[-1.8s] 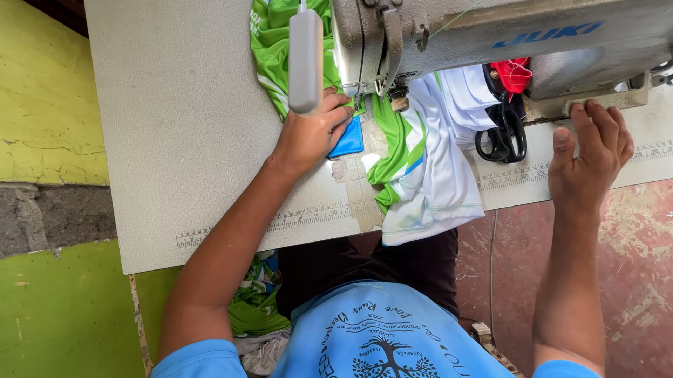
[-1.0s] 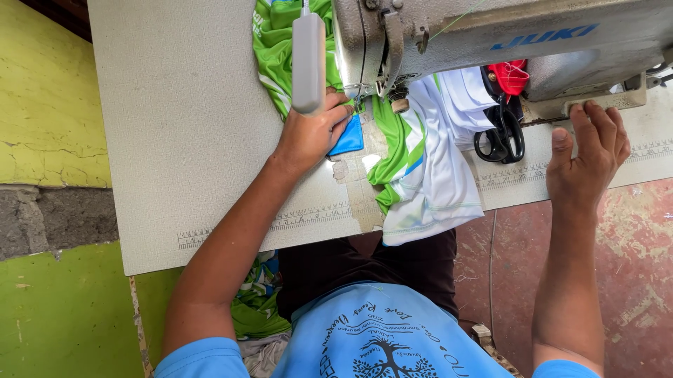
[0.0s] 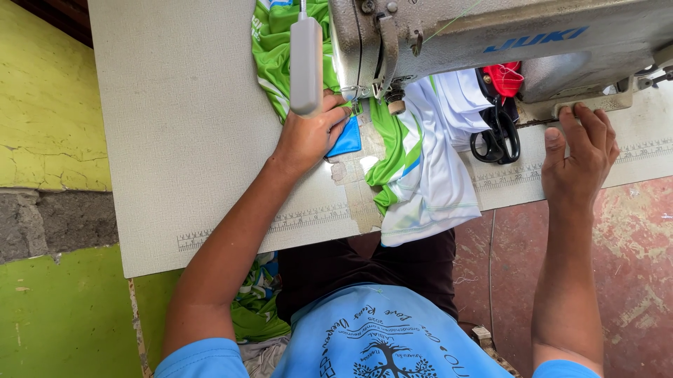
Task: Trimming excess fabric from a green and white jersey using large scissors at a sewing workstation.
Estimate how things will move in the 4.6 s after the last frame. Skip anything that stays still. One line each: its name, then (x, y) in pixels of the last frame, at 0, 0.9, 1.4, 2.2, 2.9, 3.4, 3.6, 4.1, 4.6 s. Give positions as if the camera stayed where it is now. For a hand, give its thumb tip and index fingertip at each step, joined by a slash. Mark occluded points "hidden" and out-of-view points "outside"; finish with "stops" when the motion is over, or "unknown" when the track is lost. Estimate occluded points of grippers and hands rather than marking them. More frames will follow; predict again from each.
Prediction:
green and white jersey: (379, 126) (378, 125) (344, 110) (284, 133) stops
left hand: (347, 118)/(350, 112) (345, 119)/(349, 111) (334, 73)/(337, 41) (338, 127)/(350, 116) (337, 145)/(352, 117) stops
right hand: (550, 132)/(560, 114) (552, 134)/(570, 111) (423, 198)/(445, 151) (373, 162)/(361, 139) (499, 116)/(503, 104) (545, 128)/(563, 107) stops

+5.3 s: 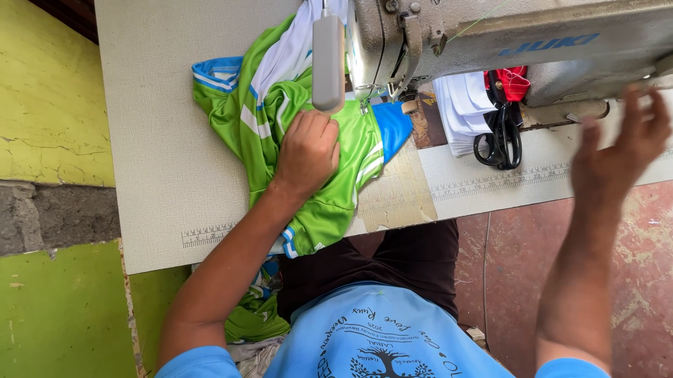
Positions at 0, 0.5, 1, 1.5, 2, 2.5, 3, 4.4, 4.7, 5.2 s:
green and white jersey: (294, 131) (303, 135) (309, 134) (350, 168) (356, 170) (354, 167) (353, 165) (358, 150) stops
left hand: (327, 134)/(331, 136) (312, 130)/(318, 122) (323, 156)/(322, 145) (361, 141)/(361, 128) (377, 143)/(368, 130) (372, 154)/(366, 119) (369, 153)/(363, 119) (374, 156)/(365, 113) stops
right hand: (593, 117)/(627, 88) (632, 139)/(629, 126) (380, 171)/(365, 163) (369, 155)/(371, 125) (384, 136)/(372, 109) (375, 151)/(376, 115) (377, 151)/(377, 112) (557, 137)/(584, 111) (554, 139)/(579, 114) (552, 138)/(579, 114)

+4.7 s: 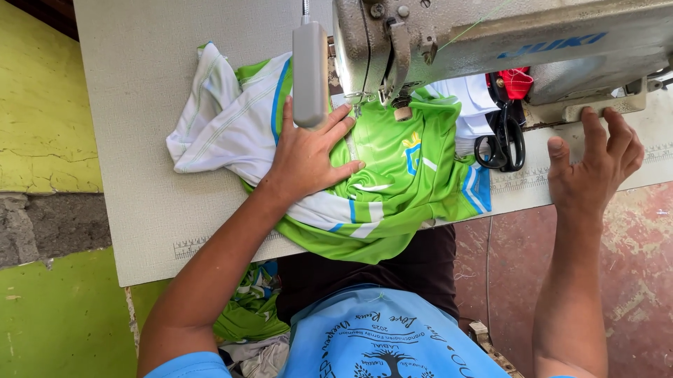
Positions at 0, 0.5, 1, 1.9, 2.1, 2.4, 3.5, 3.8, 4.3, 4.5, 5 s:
left hand: (363, 162)/(353, 117) (362, 162)/(352, 115) (361, 161)/(352, 115) (362, 159)/(352, 113) (361, 157)/(352, 113) (362, 157)/(352, 112) (363, 157)/(352, 112) (363, 157)/(352, 113) (334, 121)/(339, 117) (338, 131)/(342, 122) (335, 140)/(349, 117)
right hand: (554, 141)/(581, 113) (552, 140)/(581, 113) (551, 140)/(580, 113) (553, 141)/(585, 114) (552, 141)/(583, 114) (551, 140)/(581, 114) (550, 140)/(580, 116) (559, 138)/(595, 112) (395, 200)/(372, 179) (448, 111)/(420, 89) (357, 148)/(367, 113)

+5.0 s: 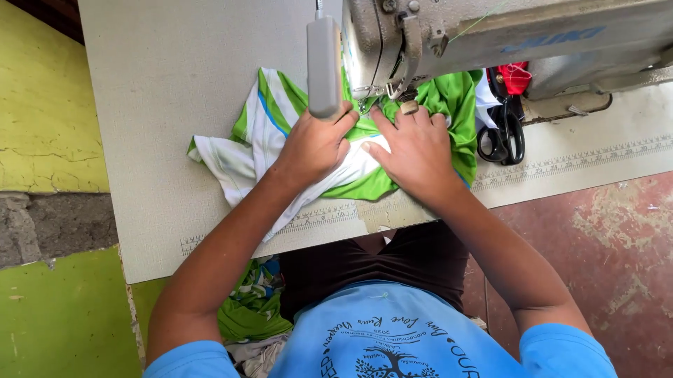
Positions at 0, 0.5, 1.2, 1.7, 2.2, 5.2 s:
left hand: (341, 136)/(355, 114) (338, 140)/(358, 115) (339, 137)/(357, 112) (342, 135)/(356, 112) (342, 135)/(357, 111) (351, 92)/(347, 91)
right hand: (364, 144)/(374, 110) (358, 145)/(375, 114) (497, 122)/(529, 95) (562, 126)/(584, 98) (560, 127)/(579, 101) unknown

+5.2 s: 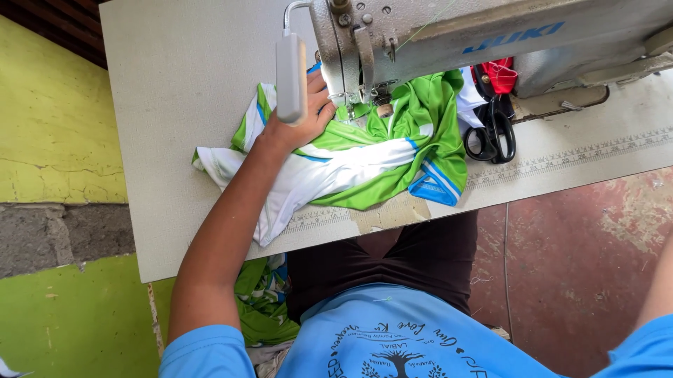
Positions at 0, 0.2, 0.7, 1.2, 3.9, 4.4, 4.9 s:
green and white jersey: (342, 149) (341, 147) (332, 149) (332, 131) (217, 83) (232, 160) (234, 154)
left hand: (336, 100)/(333, 99) (318, 105)/(303, 88) (308, 158)/(316, 163) (335, 134)/(326, 107) (271, 118)/(254, 82) (314, 186)/(286, 152) (302, 174)/(307, 176)

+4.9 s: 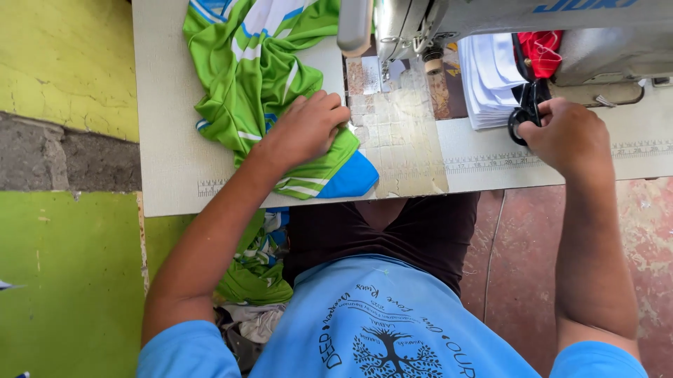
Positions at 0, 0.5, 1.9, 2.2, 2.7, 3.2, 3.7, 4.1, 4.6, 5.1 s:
large black-handled scissors: (530, 97) (528, 205) (406, 167) (408, 170) (405, 170) (407, 164) (390, 135) (389, 138) (402, 171) (409, 190)
left hand: (334, 126)/(339, 129) (338, 125)/(333, 135) (344, 125)/(343, 132) (313, 80)/(318, 69) (331, 115)/(328, 118) (327, 101)/(324, 109) (323, 97)/(323, 107) (329, 100)/(324, 111) (333, 130)/(352, 97) (328, 146)/(329, 142)
right hand: (523, 129)/(536, 113) (533, 240)/(535, 212) (436, 209)/(440, 184) (435, 215)/(439, 187) (429, 217)/(443, 193) (435, 210)/(441, 183) (417, 186)/(435, 162) (408, 187)/(429, 167) (416, 195)/(414, 202) (429, 224)/(431, 226)

